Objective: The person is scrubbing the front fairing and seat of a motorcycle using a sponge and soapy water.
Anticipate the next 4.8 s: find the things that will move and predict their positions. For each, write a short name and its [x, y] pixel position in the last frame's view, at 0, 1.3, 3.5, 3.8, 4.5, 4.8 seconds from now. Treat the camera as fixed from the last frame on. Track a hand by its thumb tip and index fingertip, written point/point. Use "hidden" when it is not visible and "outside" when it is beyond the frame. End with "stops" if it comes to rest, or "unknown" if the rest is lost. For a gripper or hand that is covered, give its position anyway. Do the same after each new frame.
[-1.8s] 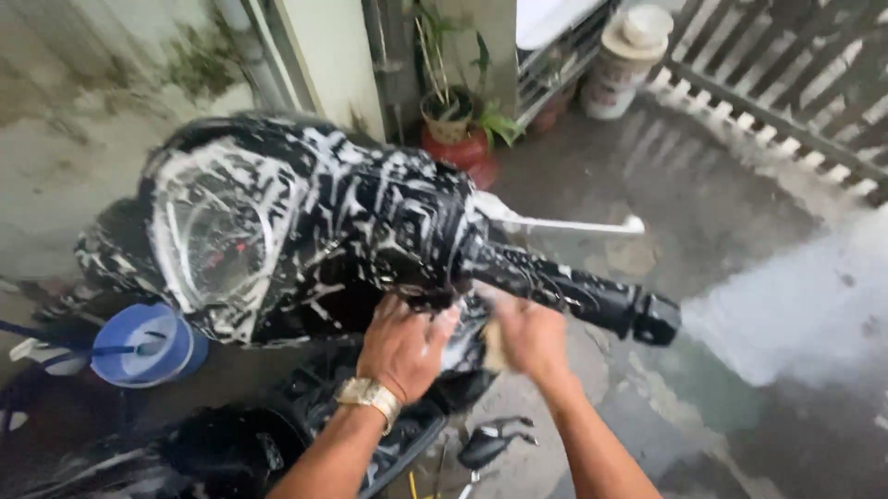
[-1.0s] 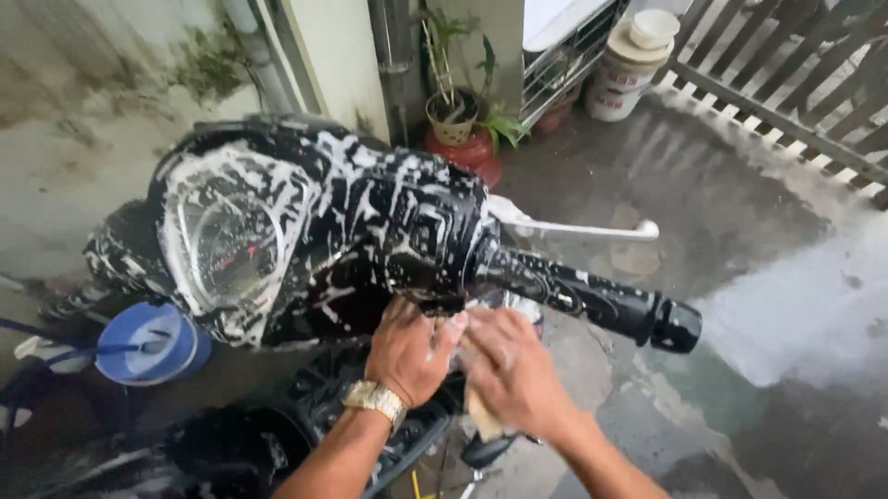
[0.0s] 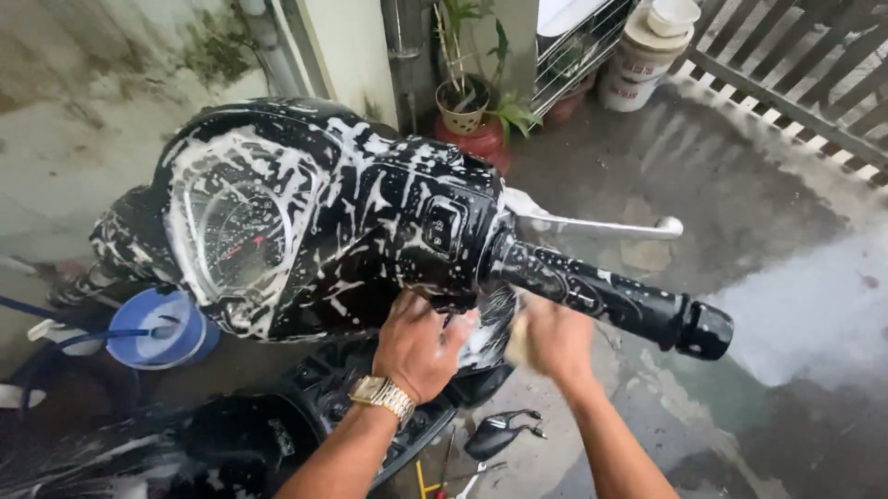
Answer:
yellow soapy sponge: [519, 338] [407, 193] outside [427, 310] [382, 168] [438, 224]
black motorcycle handlebar assembly: [340, 225] [321, 212] [399, 296] [353, 335] [375, 307] [370, 316]
left hand: [467, 310]/[446, 322] [335, 225]/[326, 145] outside outside/[281, 443] [395, 224]/[332, 172] [420, 241]/[374, 173]
right hand: [495, 332]/[483, 307] [403, 180]/[434, 146] outside/[458, 444] [448, 307]/[413, 214] [384, 147]/[381, 109] [439, 202]/[421, 152]

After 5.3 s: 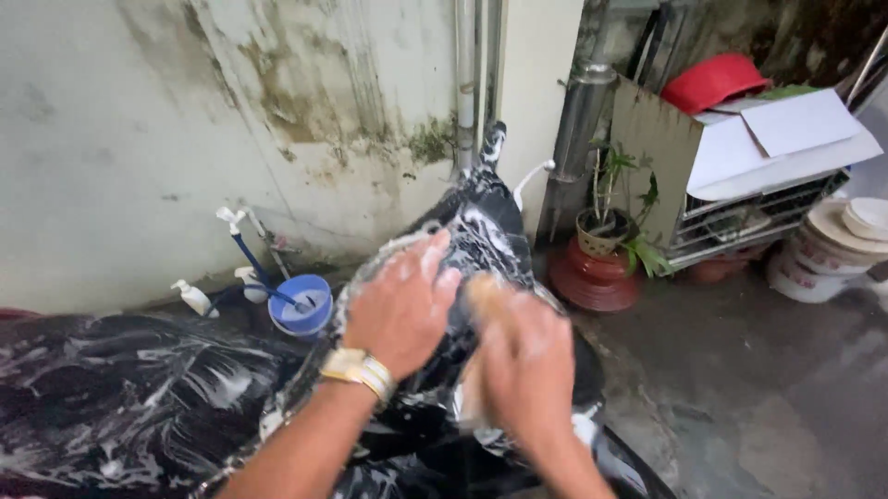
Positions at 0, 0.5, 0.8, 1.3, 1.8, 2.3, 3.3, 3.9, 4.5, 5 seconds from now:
yellow soapy sponge: [479, 340] [528, 342] [529, 270] [524, 300] [507, 229] [520, 219] [539, 275] [534, 314] [524, 293] [577, 340]
black motorcycle handlebar assembly: [430, 319] [435, 322] [444, 308] [452, 298] [463, 290] [468, 296] [466, 298] [474, 288] [480, 275] [485, 288]
left hand: [454, 272]/[446, 235] [448, 291]/[437, 249] [474, 311]/[457, 260] [471, 275]/[423, 252] [504, 258]/[472, 219] [508, 274]/[502, 231] [510, 259]/[485, 220] [512, 260]/[495, 226] [515, 259]/[505, 233] [511, 259]/[503, 238]
right hand: [495, 314]/[507, 281] [535, 310]/[530, 278] [527, 260]/[518, 237] [524, 282]/[512, 251] [523, 239]/[513, 208] [523, 214]/[517, 191] [549, 234]/[538, 225] [542, 299]/[535, 284] [527, 282]/[520, 269] [571, 314]/[566, 322]

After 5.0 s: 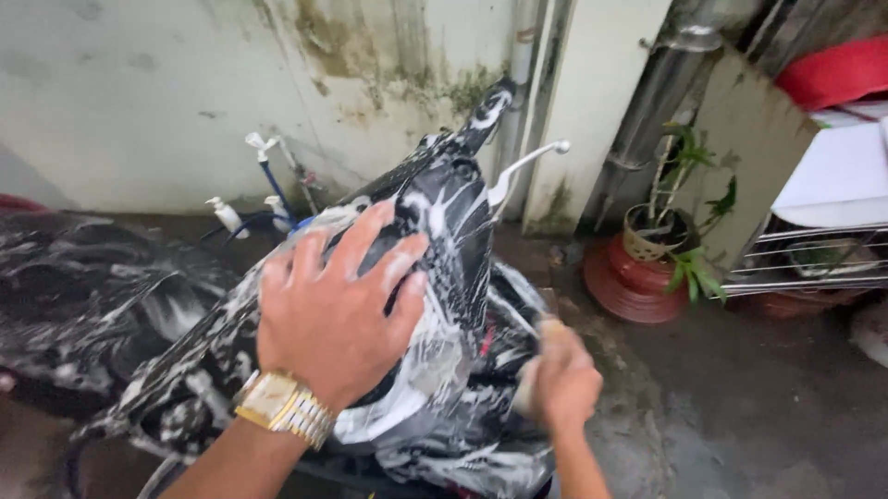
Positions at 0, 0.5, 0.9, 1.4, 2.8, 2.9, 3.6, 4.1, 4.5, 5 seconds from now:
yellow soapy sponge: [536, 366] [480, 433] [495, 439] [495, 422] [545, 424] [563, 399] [500, 308] [540, 299] [546, 390] [511, 388]
left hand: [412, 270]/[412, 239] [410, 266]/[413, 236] [410, 271]/[410, 236] [410, 270]/[405, 231] [417, 268]/[409, 228] [418, 269]/[412, 227] [418, 261]/[413, 222] [417, 267]/[412, 221] [416, 266]/[407, 223] [389, 253]/[392, 227]
right hand: [536, 334]/[533, 340] [510, 405]/[512, 376] [518, 420]/[510, 397] [519, 403]/[512, 374] [559, 402]/[547, 399] [580, 401]/[582, 391] [515, 288]/[516, 278] [538, 285]/[540, 273] [573, 380]/[572, 378] [512, 376]/[520, 354]

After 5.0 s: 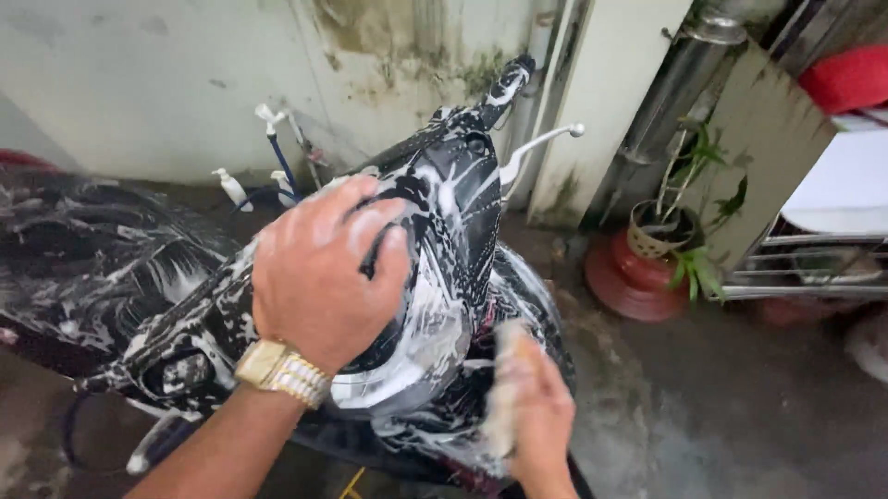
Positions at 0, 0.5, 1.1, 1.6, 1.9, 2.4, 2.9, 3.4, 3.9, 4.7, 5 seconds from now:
yellow soapy sponge: [506, 388] [384, 367] [304, 327] [240, 375] [337, 383] [464, 184] [440, 174] [443, 177] [469, 244] [515, 307] [496, 317]
black motorcycle handlebar assembly: [368, 277] [351, 287] [357, 275] [330, 283] [332, 284] [318, 287] [334, 277] [324, 287] [325, 288] [360, 282] [364, 286]
left hand: [401, 241]/[405, 215] [355, 245]/[365, 187] [256, 311]/[258, 258] [142, 325]/[218, 290] [280, 335]/[236, 272] [371, 229]/[350, 194] [404, 254]/[393, 188] [389, 243]/[388, 189] [414, 278]/[416, 230] [420, 268]/[417, 220] [420, 267]/[414, 220]
right hand: [509, 376]/[518, 355] [397, 283]/[385, 238] [359, 319]/[350, 322] [302, 379]/[230, 369] [364, 374]/[354, 344] [460, 181]/[478, 147] [461, 168]/[456, 140] [464, 186]/[459, 146] [490, 230]/[499, 199] [521, 299]/[524, 286] [489, 280]/[485, 284]

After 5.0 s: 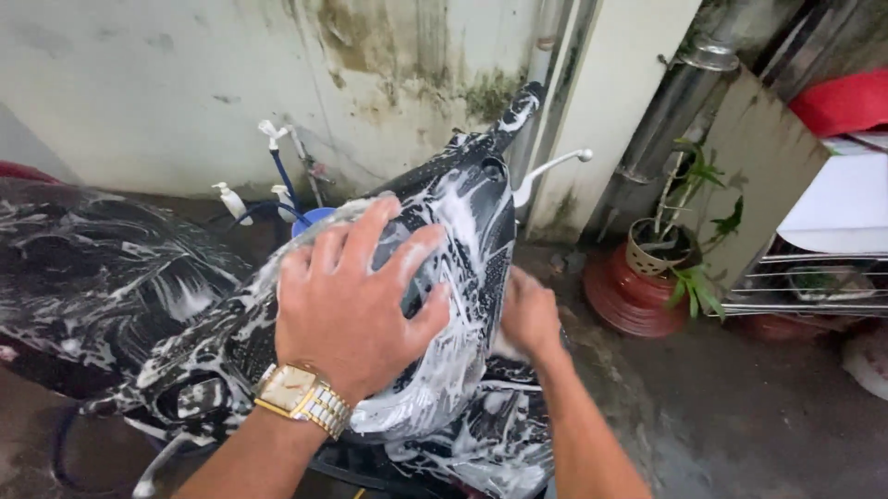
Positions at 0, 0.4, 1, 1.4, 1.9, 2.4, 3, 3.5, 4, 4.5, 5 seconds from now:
yellow soapy sponge: [505, 322] [528, 310] [507, 344] [498, 380] [576, 398] [488, 387] [490, 336] [477, 439] [557, 428] [512, 437] [458, 419]
black motorcycle handlebar assembly: [382, 298] [382, 295] [382, 293] [371, 290] [372, 284] [369, 285] [373, 275] [375, 276] [365, 283] [361, 288] [375, 281]
left hand: [438, 277]/[431, 230] [441, 273]/[430, 222] [441, 270]/[425, 218] [441, 274]/[418, 217] [441, 268]/[423, 217] [442, 270]/[422, 218] [440, 264]/[423, 214] [436, 270]/[420, 219] [431, 270]/[416, 221] [429, 265]/[417, 219] [408, 246]/[413, 219]
right hand: [498, 285]/[493, 288] [528, 288]/[527, 275] [522, 319]/[528, 309] [518, 369]/[520, 344] [592, 381]/[599, 386] [507, 366]/[512, 338] [496, 322]/[498, 291] [509, 418]/[508, 392] [559, 412]/[555, 399] [535, 412]/[536, 391] [478, 393]/[499, 361]

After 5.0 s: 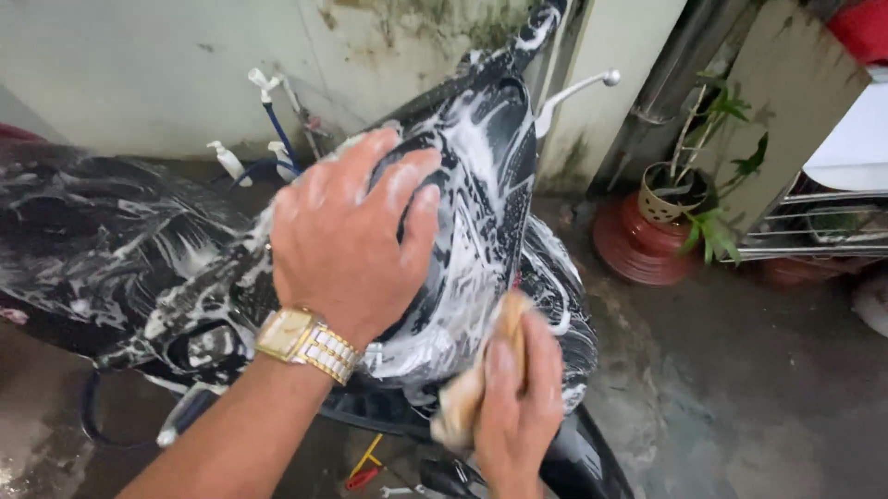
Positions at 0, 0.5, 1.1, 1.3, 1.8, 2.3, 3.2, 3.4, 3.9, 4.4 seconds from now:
yellow soapy sponge: [483, 371] [430, 274] [312, 293] [200, 299] [275, 342] [464, 152] [552, 306] [523, 282] [548, 318] [582, 344]
black motorcycle handlebar assembly: [388, 236] [406, 239] [420, 228] [413, 230] [409, 235] [391, 248] [360, 246] stops
left hand: [427, 187]/[431, 157] [410, 185]/[428, 148] [387, 154]/[432, 127] [379, 155]/[429, 138] [367, 151]/[421, 143] [315, 123]/[368, 85] [483, 424]/[499, 393] [491, 410]/[514, 386] [484, 384]/[516, 369] [479, 393]/[515, 368]
right hand: [503, 344]/[524, 312] [443, 244]/[462, 196] [316, 301]/[347, 278] [220, 313]/[256, 293] [295, 336]/[305, 334] [473, 142]/[490, 97] [560, 302]/[564, 279] [528, 264]/[529, 238] [572, 303]/[574, 287] [601, 329]/[590, 317]

